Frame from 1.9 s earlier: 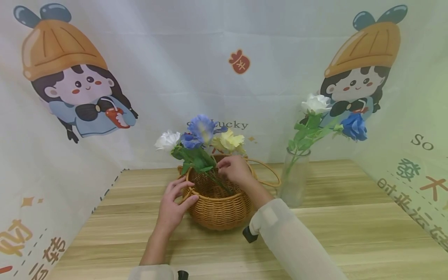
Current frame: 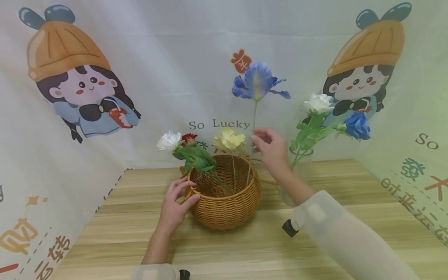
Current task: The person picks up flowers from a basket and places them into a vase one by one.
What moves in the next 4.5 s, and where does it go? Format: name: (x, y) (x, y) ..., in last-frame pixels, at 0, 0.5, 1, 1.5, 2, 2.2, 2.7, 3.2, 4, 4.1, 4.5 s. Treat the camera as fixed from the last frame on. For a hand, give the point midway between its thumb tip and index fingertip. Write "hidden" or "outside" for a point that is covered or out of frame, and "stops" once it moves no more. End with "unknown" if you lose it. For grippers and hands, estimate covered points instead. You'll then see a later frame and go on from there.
blue iris flower: (258, 86) (278, 83) (273, 92) (282, 80) (288, 69) (288, 68) (290, 78) (287, 93) (291, 99) (290, 100) (286, 105)
right hand: (245, 135) (263, 132) (274, 133) (281, 122) (285, 112) (286, 111) (288, 119) (286, 130) (286, 136) (286, 137) (284, 140)

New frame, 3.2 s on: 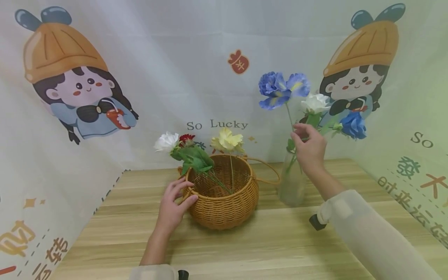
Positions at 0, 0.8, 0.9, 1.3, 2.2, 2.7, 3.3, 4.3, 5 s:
blue iris flower: (284, 93) (287, 99) (287, 100) (283, 105) (286, 132) stops
right hand: (283, 130) (284, 136) (284, 136) (281, 140) (279, 144) (279, 143) (278, 146) (251, 153) (228, 151)

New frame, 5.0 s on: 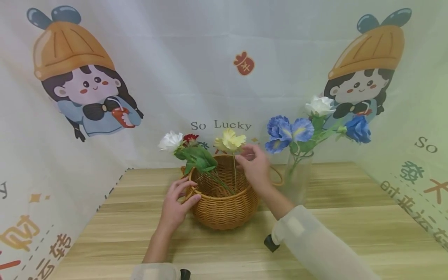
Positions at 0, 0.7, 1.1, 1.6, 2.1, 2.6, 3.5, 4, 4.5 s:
yellow iris flower: (230, 142) (230, 142) (230, 142) (228, 142) (223, 143) (222, 144) (224, 136) (220, 131) (221, 128)
right hand: (232, 151) (226, 157) (225, 158) (219, 163) (215, 166) (216, 166) (217, 158) stops

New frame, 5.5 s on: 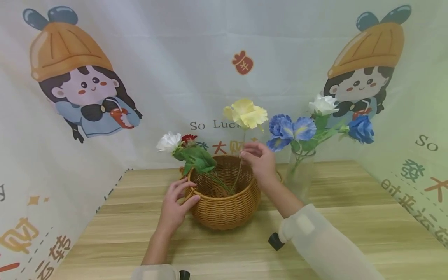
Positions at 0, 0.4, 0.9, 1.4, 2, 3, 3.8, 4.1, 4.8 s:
yellow iris flower: (246, 116) (263, 108) (294, 97) (312, 95) (331, 84) (366, 71) (347, 103) (338, 106) (328, 111)
right hand: (236, 148) (248, 142) (270, 132) (280, 130) (295, 123) (321, 111) (309, 132) (306, 134) (301, 137)

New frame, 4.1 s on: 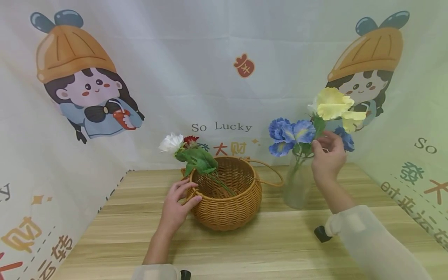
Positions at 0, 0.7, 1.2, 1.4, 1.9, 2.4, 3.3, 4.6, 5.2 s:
yellow iris flower: (337, 108) (329, 113) (326, 115) (326, 116) (314, 127) (313, 130) (316, 139) stops
right hand: (307, 136) (301, 139) (300, 140) (300, 141) (297, 142) (295, 144) (279, 154) (224, 159) (214, 172)

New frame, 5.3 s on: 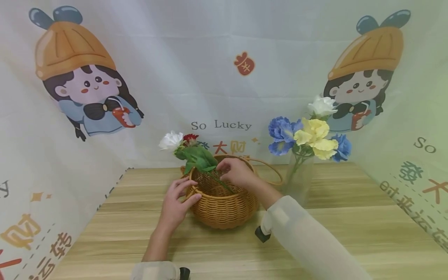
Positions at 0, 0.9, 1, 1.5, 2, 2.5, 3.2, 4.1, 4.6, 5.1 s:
red flower with green leaves: (194, 146) (196, 146) (196, 145) (198, 146) (199, 140) (195, 142) (205, 127) (202, 126) (196, 127) (200, 124)
right hand: (214, 171) (212, 178) (212, 179) (213, 175) (214, 170) (213, 169) (217, 162) (218, 158) stops

